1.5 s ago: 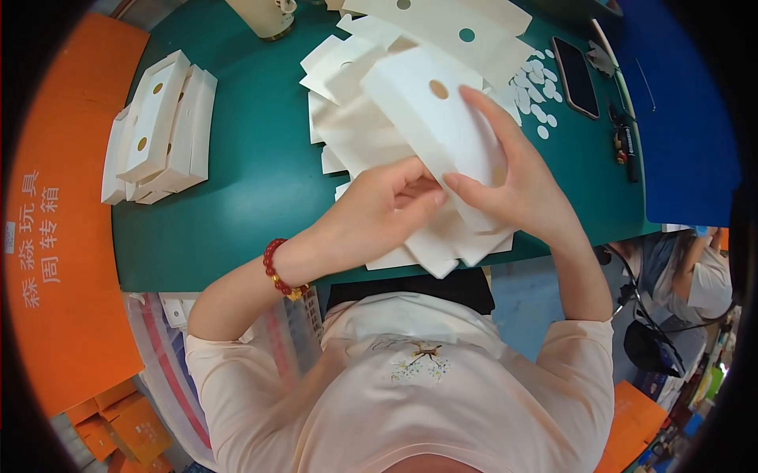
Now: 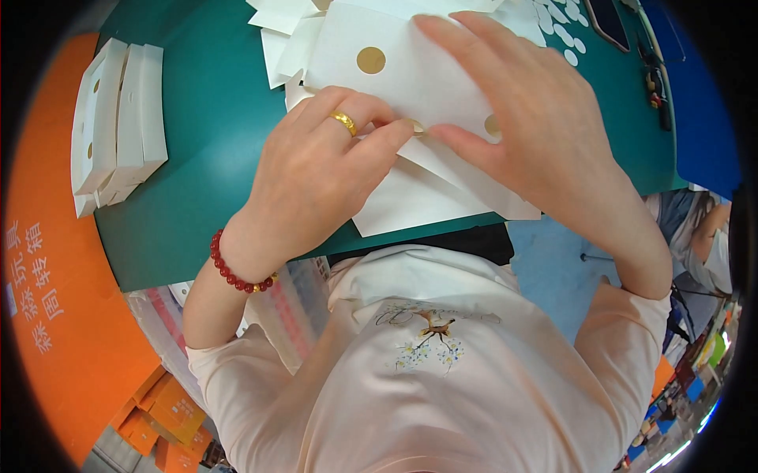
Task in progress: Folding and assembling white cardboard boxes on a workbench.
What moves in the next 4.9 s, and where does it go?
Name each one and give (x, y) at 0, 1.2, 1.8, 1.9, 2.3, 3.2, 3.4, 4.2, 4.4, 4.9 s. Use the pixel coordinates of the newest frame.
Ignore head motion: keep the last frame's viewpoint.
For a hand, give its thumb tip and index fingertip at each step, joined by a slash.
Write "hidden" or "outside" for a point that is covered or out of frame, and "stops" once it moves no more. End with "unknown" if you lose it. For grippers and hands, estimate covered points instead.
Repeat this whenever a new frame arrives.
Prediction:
white cardboard box with two round holes: (432, 92) (428, 94) (438, 83) (441, 80) (445, 90) (420, 105) (433, 105) (443, 106) (443, 107) (436, 103)
left hand: (375, 147)/(398, 134) (371, 157)/(394, 138) (387, 119)/(395, 104) (382, 112)/(388, 99) (375, 111)/(382, 96) (408, 139)/(366, 99) (397, 148)/(361, 118) (478, 96)/(422, 48) (476, 99)/(436, 27) (478, 95)/(446, 0)
right hand: (445, 118)/(426, 29) (452, 128)/(425, 33) (409, 82)/(415, 16) (424, 76)/(437, 27) (475, 52)/(464, 28) (433, 48)/(396, 30) (494, 20)/outside (519, 35)/(501, 6) (517, 35)/(498, 7) (519, 29)/(512, 10)

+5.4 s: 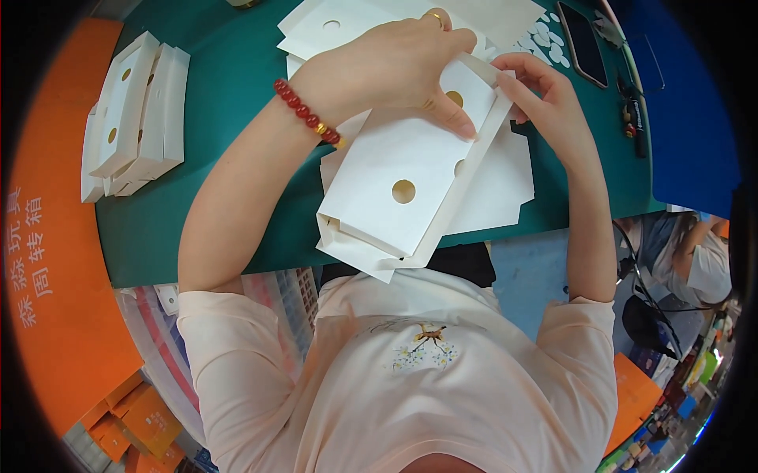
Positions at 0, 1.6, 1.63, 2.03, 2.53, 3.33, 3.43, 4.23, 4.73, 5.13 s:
white cardboard box with two round holes: (425, 144) (383, 55) (382, 56) (374, 62) (372, 60) (375, 62) (373, 63) (364, 55) (363, 53) (383, 85)
left hand: (464, 133)/(455, 55) (368, 64)/(365, 4) (361, 91)/(371, 35) (314, 173)/(334, 170) (360, 153)/(345, 147) (388, 153)/(390, 146) (387, 152)/(385, 149) (320, 151)/(322, 128) (346, 114)/(336, 98) (390, 190)/(382, 177)
right hand: (499, 80)/(490, 67) outside (423, 5)/outside (421, 172)/(433, 158) (412, 158)/(412, 136) (448, 158)/(433, 145) (447, 159)/(436, 149) (421, 121)/(424, 111) (407, 115)/(412, 101) (452, 172)/(448, 165)

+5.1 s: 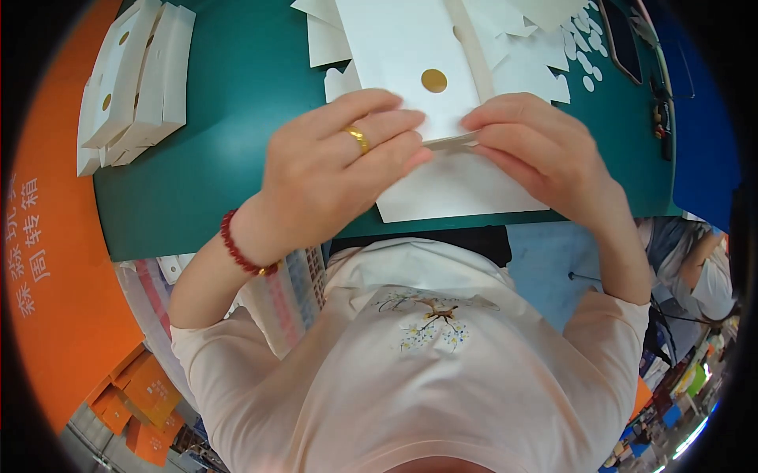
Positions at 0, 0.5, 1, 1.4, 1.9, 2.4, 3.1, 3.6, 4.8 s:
white cardboard box with two round holes: (417, 44) (412, 44) (412, 45) (413, 48) (412, 46) (411, 47) (410, 46) (404, 44) (405, 53)
left hand: (418, 160)/(412, 146) (430, 131)/(433, 128) (432, 128)/(440, 128) (435, 131)/(440, 130) (438, 132)/(441, 129) (433, 128)/(440, 128) (433, 128)/(441, 128) (434, 127)/(444, 124) (377, 159)/(386, 147)
right hand: (485, 147)/(484, 138) (482, 138)/(481, 129) (489, 137)/(493, 129) (488, 135)/(494, 129) (484, 136)/(496, 132) (486, 127)/(491, 125) (485, 132)/(479, 122) (478, 132)/(472, 121) (413, 128)/(422, 126)

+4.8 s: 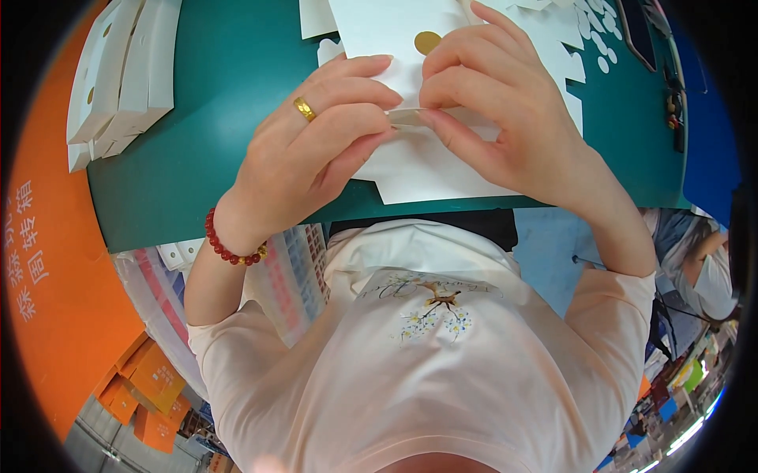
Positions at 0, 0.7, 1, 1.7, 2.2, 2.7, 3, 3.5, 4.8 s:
white cardboard box with two round holes: (409, 21) (401, 26) (403, 25) (397, 29) (400, 29) (400, 28) (398, 21) (428, 18) (385, 85)
left hand: (378, 136)/(389, 122) (387, 108)/(393, 105) (389, 107)/(396, 104) (383, 115)/(395, 109) (385, 110)/(394, 109) (394, 104)/(409, 99) (395, 111)/(407, 96) (384, 115)/(395, 90) (427, 185)/(422, 138)
right hand: (418, 102)/(428, 100) (442, 109)/(447, 104) (439, 97)/(438, 89) (444, 125)/(446, 110) (451, 128)/(454, 116) (438, 116)/(444, 110) (428, 102)/(432, 98) (486, 122)/(468, 102) (542, 106)/(524, 95)

